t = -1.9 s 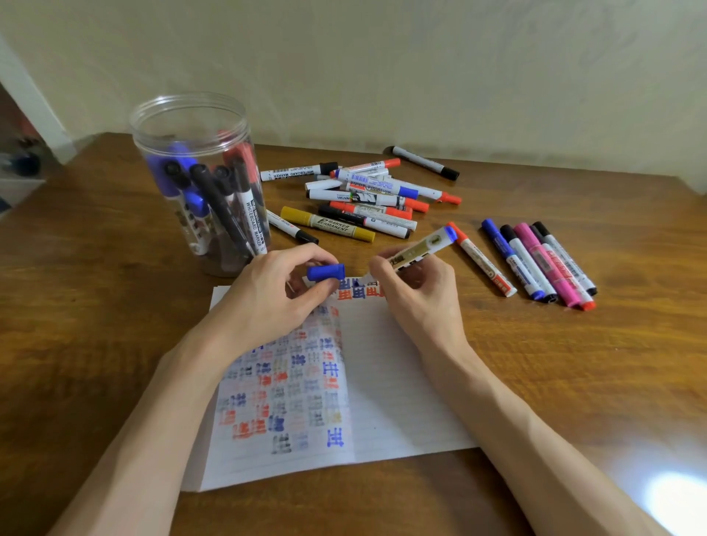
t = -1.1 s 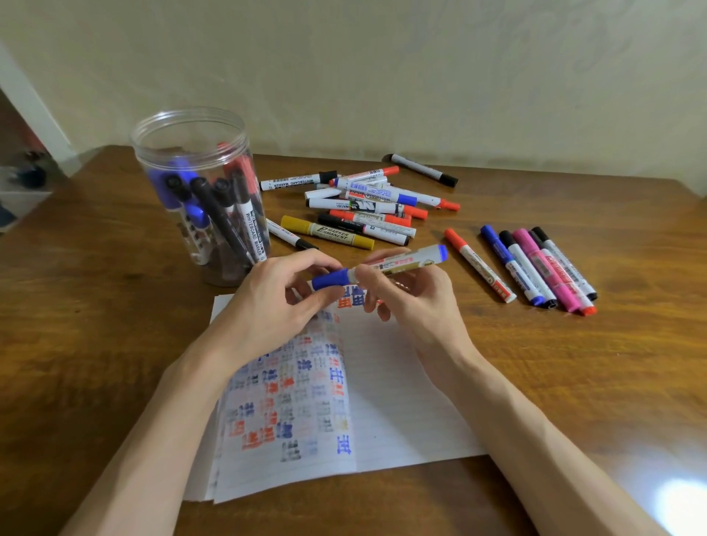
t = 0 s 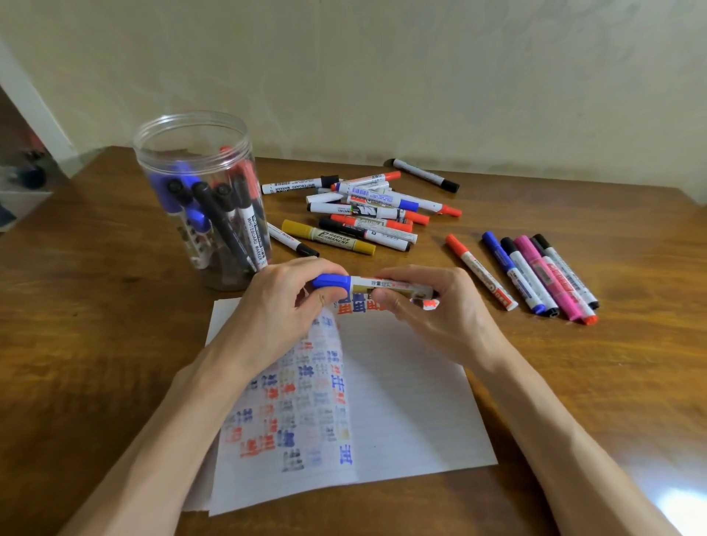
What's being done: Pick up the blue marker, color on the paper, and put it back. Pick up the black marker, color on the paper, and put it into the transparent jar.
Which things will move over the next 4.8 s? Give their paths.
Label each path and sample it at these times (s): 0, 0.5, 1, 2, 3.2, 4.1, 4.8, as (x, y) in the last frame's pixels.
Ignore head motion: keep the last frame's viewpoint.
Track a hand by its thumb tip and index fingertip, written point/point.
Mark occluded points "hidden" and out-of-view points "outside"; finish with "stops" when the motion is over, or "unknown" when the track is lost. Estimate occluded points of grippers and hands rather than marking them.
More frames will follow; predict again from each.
blue marker: (378, 286) (451, 260) (473, 271) (508, 265) (516, 280) stops
blue marker cap: (331, 283) (434, 242) (451, 252) (496, 250) stops
black marker: (289, 240) (289, 240) (289, 240) (289, 240) (308, 216) (427, 255) (424, 254)
black marker cap: (308, 251) (308, 251) (308, 251) (308, 251) (342, 242) (371, 279) (371, 280)
red marker: (482, 272) (482, 272) (507, 265) (524, 245) (519, 266) stops
left hand: (341, 290)/(349, 271) (363, 318)/(362, 248) (358, 297)/(350, 260) (355, 284)/(374, 256) (318, 250)/(318, 244) (374, 284)/(378, 286) (381, 286)/(387, 285)
right hand: (378, 294)/(374, 276) (443, 267)/(457, 263) (456, 266)/(474, 244) (499, 266)/(512, 240) (343, 245)/(345, 244) (404, 252)/(396, 273) (403, 252)/(393, 270)

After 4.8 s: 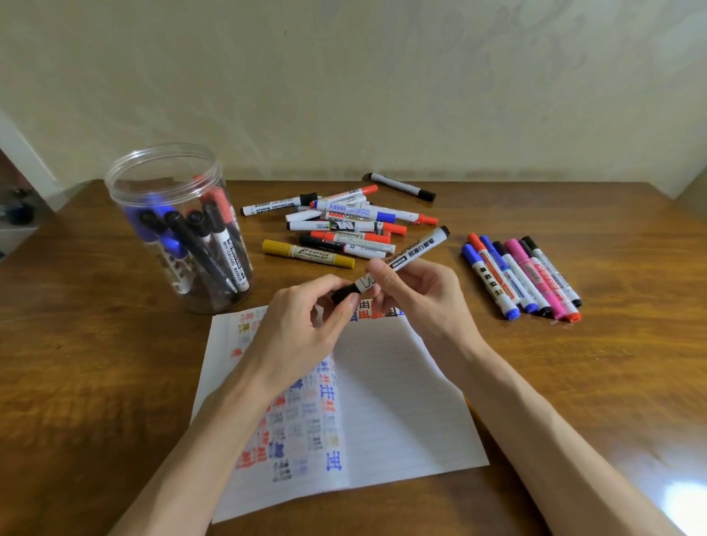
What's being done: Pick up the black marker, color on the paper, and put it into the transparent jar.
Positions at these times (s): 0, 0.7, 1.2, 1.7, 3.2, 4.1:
black marker: (393, 264) (402, 266) (441, 251) (406, 262) (382, 285) (380, 283)
black marker cap: (345, 293) (352, 293) (325, 292) (307, 294) stops
left hand: (356, 298)/(363, 297) (349, 287)/(353, 311) (338, 291)/(338, 298) (319, 295)/(325, 300) (323, 290)/(326, 288) (322, 292)/(326, 283)
right hand: (374, 264)/(368, 281) (378, 264)/(374, 283) (408, 251)/(408, 273) (374, 273)/(377, 290) (357, 298)/(356, 309) (350, 306)/(353, 314)

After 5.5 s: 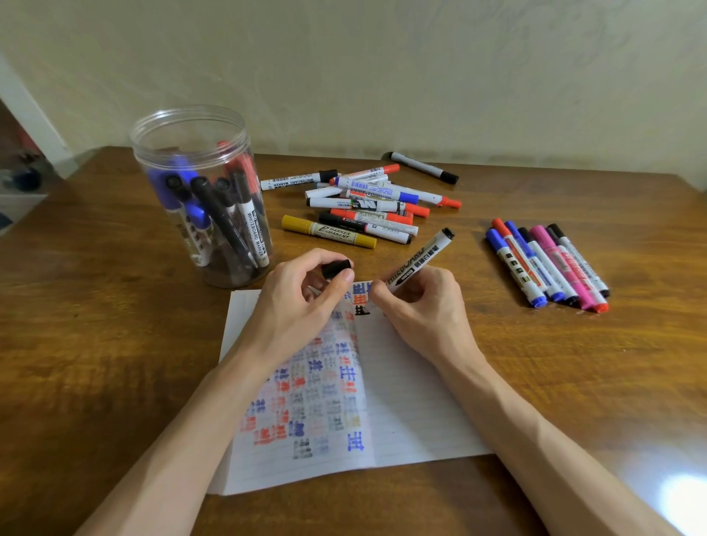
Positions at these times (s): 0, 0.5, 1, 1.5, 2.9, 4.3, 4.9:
black marker: (415, 263) (421, 261) (438, 255) (443, 253) (404, 275) (330, 178) (107, 14)
black marker cap: (336, 267) (337, 267) (342, 265) (355, 272) (345, 272) (286, 139) outside
left hand: (350, 271)/(352, 259) (350, 271)/(354, 258) (345, 270)/(357, 254) (356, 285)/(359, 261) (347, 279)/(354, 263) (297, 154)/(299, 136) outside
right hand: (377, 284)/(376, 295) (384, 277)/(385, 290) (395, 271)/(395, 285) (406, 256)/(402, 258) (408, 284)/(401, 271) (371, 298)/(382, 243) (331, 355)/(326, 300)

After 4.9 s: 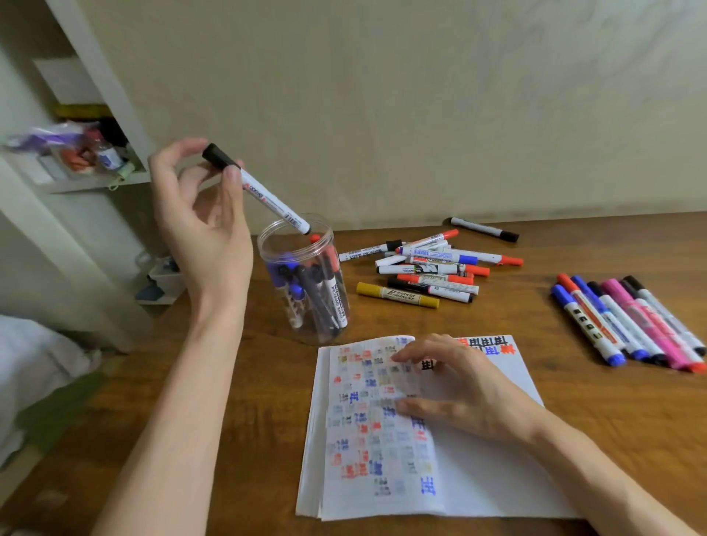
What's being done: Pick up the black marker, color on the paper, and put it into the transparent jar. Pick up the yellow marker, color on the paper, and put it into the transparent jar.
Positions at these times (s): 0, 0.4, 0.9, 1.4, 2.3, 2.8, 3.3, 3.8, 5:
black marker: (258, 190) (286, 230) (307, 264) (295, 263) hidden hidden hidden hidden hidden
black marker cap: (220, 158) (267, 203) (277, 226) (286, 249) hidden hidden hidden hidden hidden
yellow marker: (398, 295) (398, 295) (398, 295) (398, 295) (398, 295) (404, 296) (413, 302) (475, 315) (477, 319)
yellow marker cap: (369, 290) (369, 290) (369, 290) (369, 290) (369, 290) (388, 301) (409, 313) (434, 327) hidden
left hand: (232, 171)/(205, 152) (277, 215)/(257, 192) (296, 228)/(298, 240) (322, 252)/(283, 237) (342, 261)/(296, 235) (393, 307)/(393, 268) (408, 303)/(404, 290) (459, 334)/(446, 318) (442, 336)/(456, 356)
right hand: (399, 405)/(394, 357) (401, 406)/(395, 361) (400, 406)/(395, 361) (400, 405)/(395, 360) (404, 402)/(398, 357) (436, 358)/(436, 328) (445, 344)/(445, 327) (476, 297)/(470, 328) (455, 318)/(452, 341)

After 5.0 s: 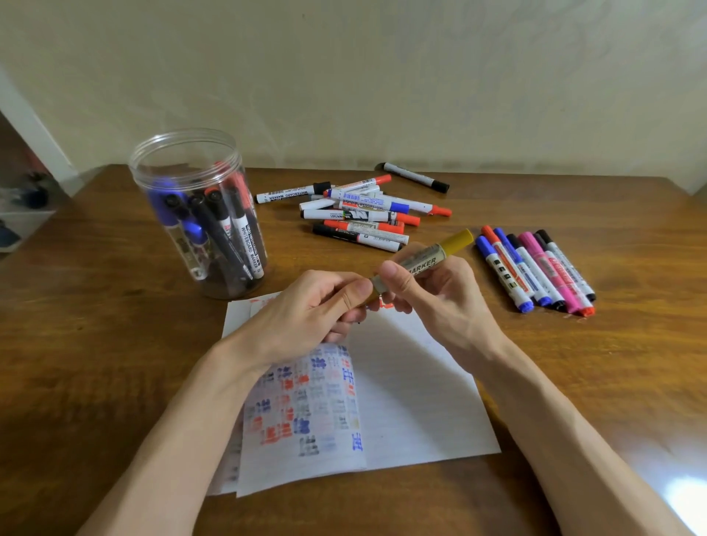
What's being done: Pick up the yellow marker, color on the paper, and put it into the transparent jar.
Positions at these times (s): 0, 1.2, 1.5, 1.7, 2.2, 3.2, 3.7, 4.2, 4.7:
yellow marker: (409, 266) (432, 261) (418, 271) (415, 272) (411, 274) (412, 275) stops
left hand: (371, 286)/(383, 307) (343, 292)/(344, 295) (345, 288)/(338, 291) stops
right hand: (386, 265)/(381, 291) (401, 258)/(405, 272) (383, 280)/(388, 288) (382, 280)/(388, 287) (377, 283)/(388, 293) (379, 283)/(387, 295) (387, 281)/(395, 291) (377, 280)/(386, 290) (383, 279)/(391, 289)

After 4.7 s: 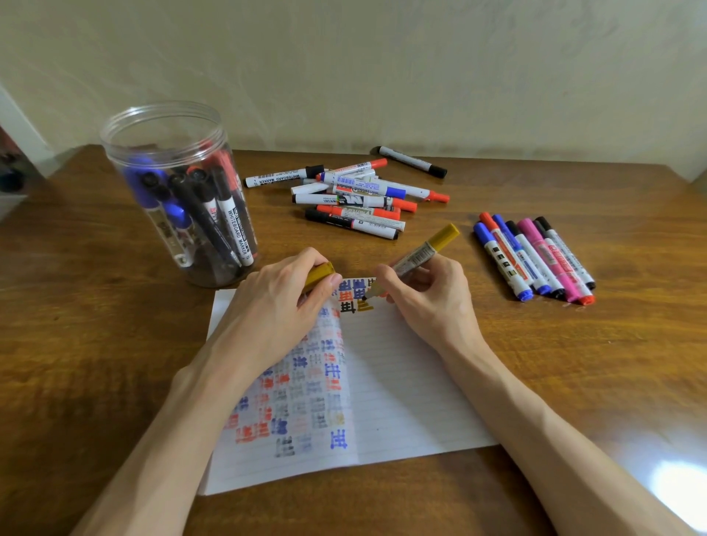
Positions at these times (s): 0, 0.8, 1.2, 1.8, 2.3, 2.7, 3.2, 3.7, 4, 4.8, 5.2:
yellow marker: (414, 260) (418, 258) (416, 261) (438, 245) (400, 254) (386, 254) (373, 270) (372, 263) (370, 267) (363, 272) (346, 223)
yellow marker cap: (318, 273) (319, 274) (320, 274) (342, 271) (345, 270) (335, 261) (326, 267) (329, 253) (332, 265) (317, 265) (313, 194)
left hand: (339, 278)/(330, 273) (339, 278)/(329, 272) (339, 277)/(329, 272) (346, 282)/(351, 252) (352, 282)/(355, 257) (336, 269)/(345, 249) (328, 271)/(341, 258) (342, 267)/(344, 235) (332, 215)/(344, 222) (361, 239)/(353, 213) (342, 212)/(316, 181)
right hand: (379, 266)/(387, 277) (385, 266)/(393, 277) (386, 271)/(392, 281) (406, 244)/(405, 249) (379, 258)/(379, 260) (406, 243)/(398, 252) (386, 273)/(386, 270) (386, 277)/(383, 257) (384, 276)/(381, 259) (368, 278)/(367, 260) (358, 286)/(372, 225)

